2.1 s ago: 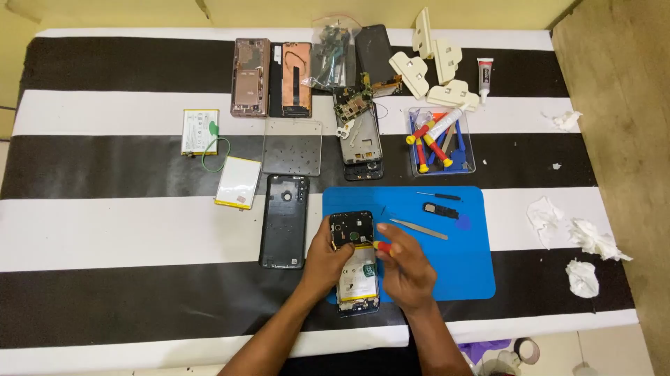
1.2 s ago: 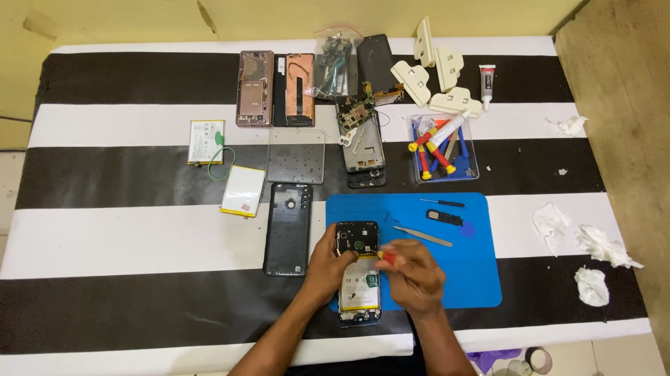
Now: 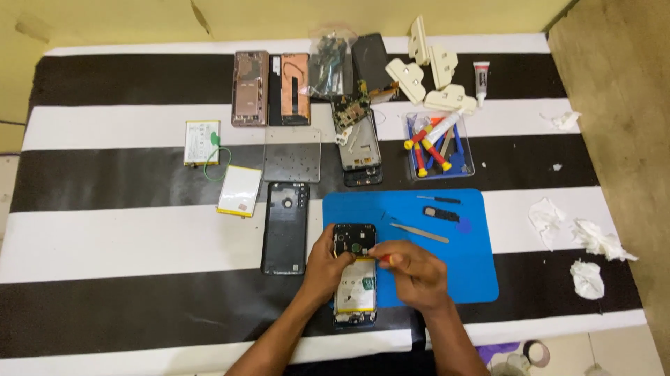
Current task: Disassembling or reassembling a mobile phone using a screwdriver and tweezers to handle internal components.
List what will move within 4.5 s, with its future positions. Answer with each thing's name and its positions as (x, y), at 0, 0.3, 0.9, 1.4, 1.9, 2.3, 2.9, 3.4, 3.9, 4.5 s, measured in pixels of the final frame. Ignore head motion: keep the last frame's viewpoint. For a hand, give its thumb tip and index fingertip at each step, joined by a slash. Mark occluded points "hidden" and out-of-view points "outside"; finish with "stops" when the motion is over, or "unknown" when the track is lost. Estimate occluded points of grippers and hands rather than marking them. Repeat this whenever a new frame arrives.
opened phone with exposed battery: (355, 274) (355, 275) (353, 277) (354, 278) (353, 277) (353, 278) (353, 278) (349, 280) (353, 287) (351, 291)
red and yellow screwdriver: (385, 258) (386, 256) (386, 262) (375, 265) (385, 262) (389, 268) (424, 255) (386, 244) stops
metal tweezers: (421, 233) (421, 233) (421, 233) (421, 233) (421, 233) (421, 233) (421, 233) (416, 230) (365, 215) (302, 221)
left hand: (349, 256)/(354, 234) (349, 256)/(353, 236) (350, 257)/(348, 239) (349, 253)/(349, 239) (349, 253)/(350, 237) (349, 249)/(350, 239) (345, 257)/(345, 243) (343, 259)/(344, 241) (347, 266)/(350, 251) (346, 271)/(348, 256)
right hand: (381, 258)/(381, 249) (379, 260)/(388, 252) (391, 261)/(393, 260) (384, 272)/(381, 269) (387, 270)/(400, 256) (392, 271)/(400, 270) (426, 255)/(449, 249) (428, 244)/(427, 228) (387, 220)/(366, 210) (311, 210)/(305, 213)

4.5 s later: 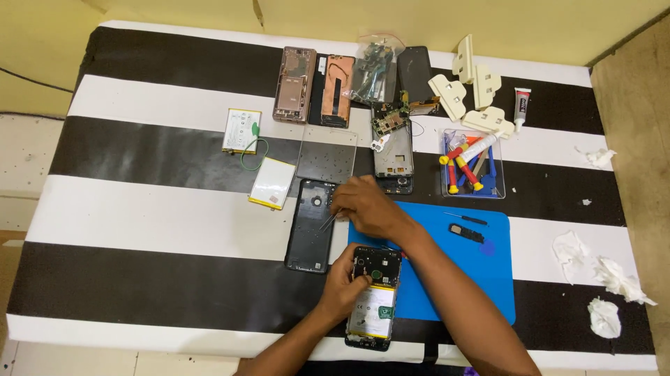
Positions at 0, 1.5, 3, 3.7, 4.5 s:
opened phone with exposed battery: (373, 298) (373, 298) (372, 282) stops
metal tweezers: (329, 221) (328, 228) (431, 254) (389, 266) (387, 266)
left hand: (369, 277)/(372, 263) (369, 277)/(372, 264) (361, 269)/(363, 248) stops
right hand: (338, 212)/(333, 215) (341, 215)/(332, 221) (414, 261)/(414, 258) (391, 275)/(394, 274) (392, 274)/(394, 273)

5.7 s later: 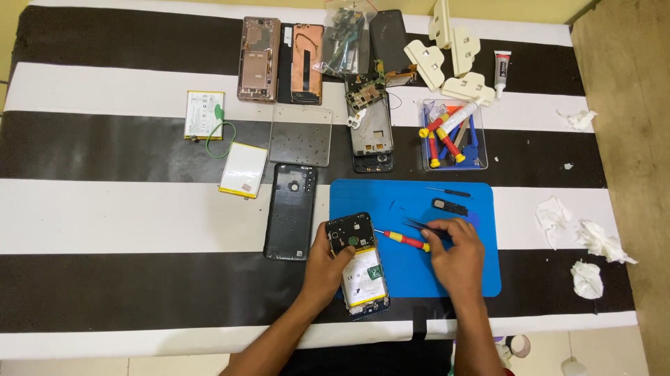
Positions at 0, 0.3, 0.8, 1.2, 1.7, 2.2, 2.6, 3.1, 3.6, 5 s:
opened phone with exposed battery: (358, 264) (357, 264) (358, 260) (357, 260) (358, 261) (358, 262) (358, 262) (357, 261) (358, 262) (371, 268)
red and yellow screwdriver: (405, 240) (405, 240) (423, 243) (416, 234) (393, 240) (389, 242) (390, 241) (374, 252) (380, 243) (414, 229)
left hand: (355, 247)/(348, 231) (349, 250)/(346, 233) (346, 249)/(343, 233) (351, 249)/(349, 226) (348, 246)/(347, 227) (348, 248)/(347, 228) (348, 248)/(346, 227) (336, 249)/(346, 221) (336, 248)/(344, 222) (357, 258)/(366, 223)
right hand: (424, 233)/(429, 225) (423, 232)/(427, 221) (422, 255)/(430, 240) (421, 233)/(446, 208) (396, 240)/(418, 227) (392, 244)/(412, 227) (395, 243)/(415, 228) (366, 256)/(375, 251) (373, 249)/(392, 240) (410, 229)/(434, 214)

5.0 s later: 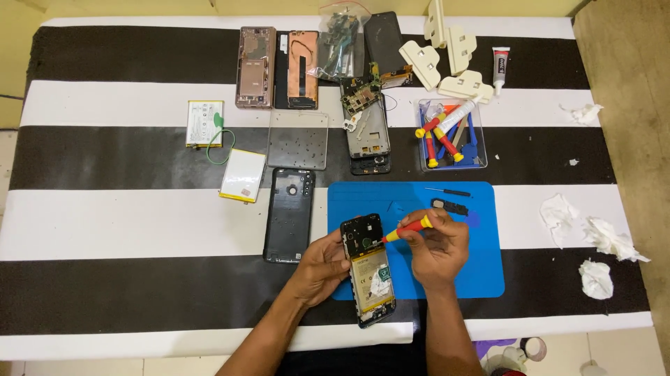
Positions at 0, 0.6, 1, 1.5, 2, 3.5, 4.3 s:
red and yellow screwdriver: (406, 230) (408, 232) (396, 250) (398, 248) (388, 254) (393, 248) (458, 220)
right hand: (406, 230)/(428, 214) (406, 234)/(431, 215) (387, 260)/(411, 248) (395, 252)/(413, 244) (387, 263)/(396, 257) (393, 252)/(400, 245) (465, 218)/(494, 215)

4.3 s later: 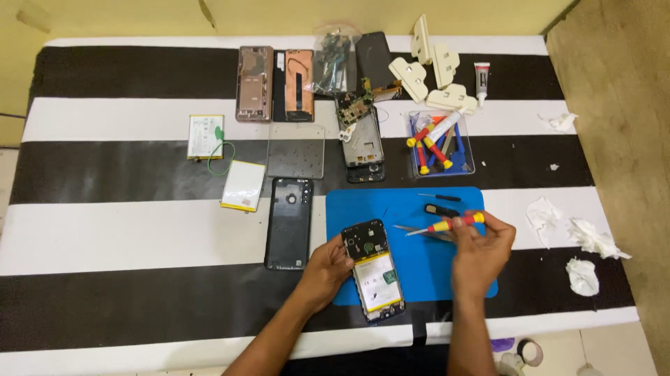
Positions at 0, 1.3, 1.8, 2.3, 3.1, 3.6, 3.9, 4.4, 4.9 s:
red and yellow screwdriver: (450, 223) hidden (422, 255) stops
metal tweezers: (423, 232) (362, 221) (292, 236) (300, 238) (350, 238) (379, 250) (374, 251) stops
left hand: (357, 259)/(365, 235) (358, 254)/(362, 226) (349, 250)/(353, 231) (346, 246)/(351, 227) (356, 258)/(363, 230) (353, 258)/(362, 228) (347, 266)/(359, 230) stops
right hand: (457, 220)/(484, 216) (369, 228)/(361, 223) (313, 237)/(319, 237) (324, 232)/(327, 233) (361, 240)/(357, 239) (391, 251)/(386, 249) (384, 255)/(378, 252) stops

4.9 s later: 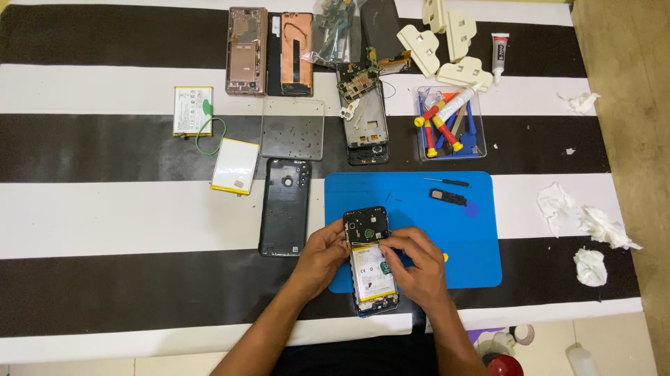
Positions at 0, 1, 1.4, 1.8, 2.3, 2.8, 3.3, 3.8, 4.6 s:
red and yellow screwdriver: (444, 257) (444, 257) (444, 257) (444, 257) (442, 248) (401, 241) (402, 243) (397, 243) (378, 254)
metal tweezers: (374, 244) (374, 244) (426, 221) (436, 225) stops
left hand: (348, 253)/(361, 217) (357, 241)/(363, 219) (357, 243)/(363, 218) (354, 242)/(365, 225) (353, 244)/(366, 224) (352, 245)/(363, 224) (354, 246)/(363, 222) stops
right hand: (385, 243)/(379, 240) (388, 243)/(382, 240) (435, 225)/(433, 220) (427, 260)/(434, 240) (442, 259)/(449, 249) (403, 243)/(427, 237) (405, 247)/(426, 238) (399, 244)/(416, 235) (360, 263)/(385, 257)

